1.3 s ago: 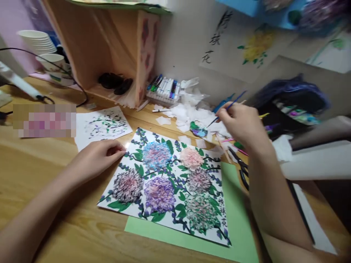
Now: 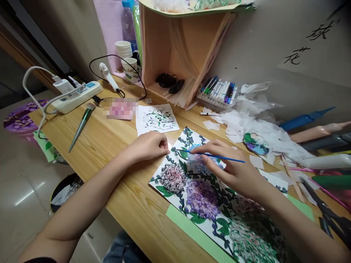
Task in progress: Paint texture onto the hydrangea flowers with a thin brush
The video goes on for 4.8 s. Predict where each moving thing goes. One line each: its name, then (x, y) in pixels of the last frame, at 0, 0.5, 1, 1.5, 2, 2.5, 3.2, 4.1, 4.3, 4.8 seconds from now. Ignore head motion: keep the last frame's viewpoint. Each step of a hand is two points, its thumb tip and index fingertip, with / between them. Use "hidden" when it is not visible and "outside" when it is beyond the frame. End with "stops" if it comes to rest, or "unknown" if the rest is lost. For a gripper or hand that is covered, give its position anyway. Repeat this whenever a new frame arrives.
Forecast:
thin blue paintbrush: (213, 156) (210, 155) (208, 155) (210, 154) (210, 154) (302, 121) (291, 122) (206, 156) stops
right hand: (203, 157)/(192, 153) (202, 158)/(191, 154) (201, 158)/(190, 154) (202, 157)/(191, 153) (202, 157)/(191, 154) (300, 120)/(285, 130) (281, 121)/(268, 134) (198, 158)/(188, 157) stops

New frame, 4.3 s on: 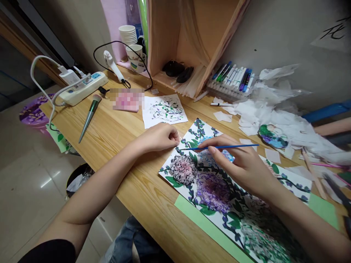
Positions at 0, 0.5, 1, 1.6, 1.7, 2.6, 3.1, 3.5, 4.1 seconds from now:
thin blue paintbrush: (219, 148) (219, 147) (220, 146) (221, 147) (220, 147) (221, 148) (224, 145) (225, 146) (272, 148)
right hand: (210, 148)/(198, 149) (210, 147)/(199, 147) (211, 147)/(200, 148) (212, 148)/(202, 149) (211, 149)/(201, 149) (213, 149)/(202, 150) (213, 147)/(205, 151) (214, 148)/(205, 152) (249, 146)/(240, 154)

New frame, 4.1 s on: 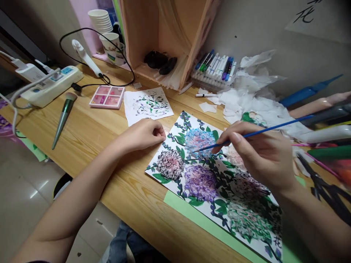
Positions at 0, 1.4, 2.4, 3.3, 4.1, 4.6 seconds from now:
thin blue paintbrush: (250, 135) (253, 158) (249, 145) (332, 100) outside (284, 162)
right hand: (229, 136)/(220, 145) (229, 157)/(219, 161) (231, 146)/(223, 155) (321, 96)/(303, 114) outside/(313, 120) (263, 157)/(250, 163)

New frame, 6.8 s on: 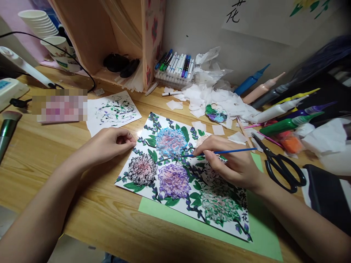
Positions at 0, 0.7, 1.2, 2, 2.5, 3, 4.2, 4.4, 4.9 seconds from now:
thin blue paintbrush: (219, 153) (244, 152) (240, 161) (239, 159) (239, 160) (246, 158) (248, 155) (292, 115) (270, 106)
right hand: (206, 153)/(195, 157) (224, 151)/(215, 160) (224, 158)/(215, 166) (223, 157)/(215, 164) (223, 157)/(213, 164) (227, 157)/(218, 164) (231, 150)/(220, 160) (269, 114)/(247, 121) (267, 100)/(246, 110)

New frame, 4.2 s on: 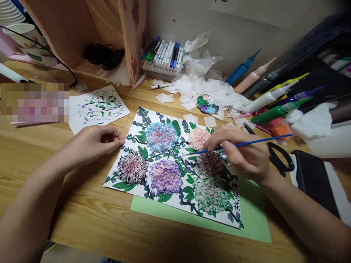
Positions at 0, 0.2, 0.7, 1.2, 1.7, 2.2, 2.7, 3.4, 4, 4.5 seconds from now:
thin blue paintbrush: (237, 145) (280, 100) (260, 93) (257, 94) (255, 96) (260, 94) (126, 91) (114, 92) (235, 81) (233, 83)
left hand: (126, 141)/(120, 144) (125, 141)/(120, 144) (124, 141)/(119, 145) (123, 140)/(119, 145) (124, 141)/(119, 145) (123, 140)/(119, 145) (89, 120)/(94, 120) (90, 120)/(95, 122) (111, 117)/(113, 128) (112, 117)/(114, 126)
right hand: (220, 142)/(209, 152) (258, 101)/(236, 110) (257, 87)/(236, 100) (258, 87)/(236, 99) (252, 90)/(234, 102) (264, 88)/(243, 98) (122, 84)/(121, 98) (108, 91)/(111, 103) (245, 64)/(229, 90) (233, 73)/(222, 93)

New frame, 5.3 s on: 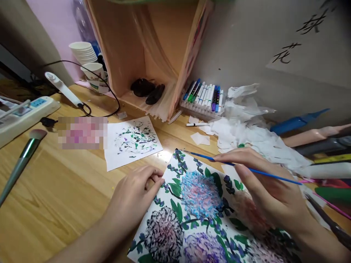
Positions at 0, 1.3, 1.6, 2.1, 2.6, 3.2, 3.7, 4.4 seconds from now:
thin blue paintbrush: (239, 166) (227, 170) (229, 170) (229, 168) (267, 160) (306, 151) (328, 148) (260, 181)
left hand: (162, 179)/(161, 180) (162, 178)/(161, 180) (161, 178)/(162, 181) (161, 178)/(162, 181) (163, 178)/(161, 179) (167, 177)/(158, 172) (165, 178)/(159, 175) (165, 178)/(161, 177)
right hand: (235, 169)/(218, 161) (223, 169)/(206, 164) (223, 169)/(206, 165) (225, 169)/(207, 163) (267, 159)/(241, 154) (298, 148)/(293, 157) (309, 140)/(288, 150) (242, 175)/(230, 174)

